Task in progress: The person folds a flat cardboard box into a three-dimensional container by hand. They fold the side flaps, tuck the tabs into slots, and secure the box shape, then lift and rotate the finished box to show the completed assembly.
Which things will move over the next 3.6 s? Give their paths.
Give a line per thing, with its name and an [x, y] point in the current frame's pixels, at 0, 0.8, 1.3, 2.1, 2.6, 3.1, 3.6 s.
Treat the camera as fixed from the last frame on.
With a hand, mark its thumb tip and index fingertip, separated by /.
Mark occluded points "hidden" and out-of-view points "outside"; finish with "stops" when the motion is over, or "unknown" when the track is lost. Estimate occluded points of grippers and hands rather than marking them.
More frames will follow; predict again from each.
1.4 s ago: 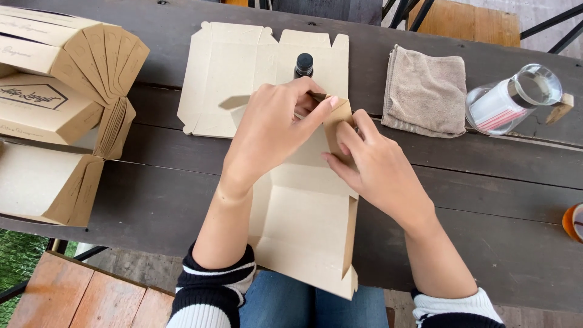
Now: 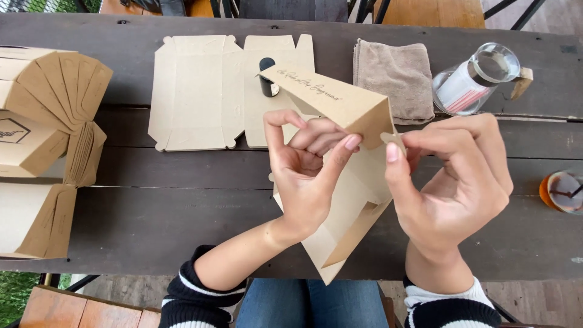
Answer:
brown cardboard takeaway box with printed logo: [351, 175] [354, 181] [350, 181] [266, 193] [260, 203] [237, 235] [334, 327]
left hand: [353, 143]/[305, 135] [359, 153]/[309, 153] [347, 150]/[304, 160] [267, 244]/[241, 256] [274, 252]/[246, 269] [305, 296]/[267, 307] outside
right hand: [395, 132]/[402, 143] [382, 140]/[390, 152] [364, 137]/[376, 146] [274, 255]/[280, 252] [277, 269]/[278, 263] [301, 259]/[313, 257] [505, 254]/[489, 235]

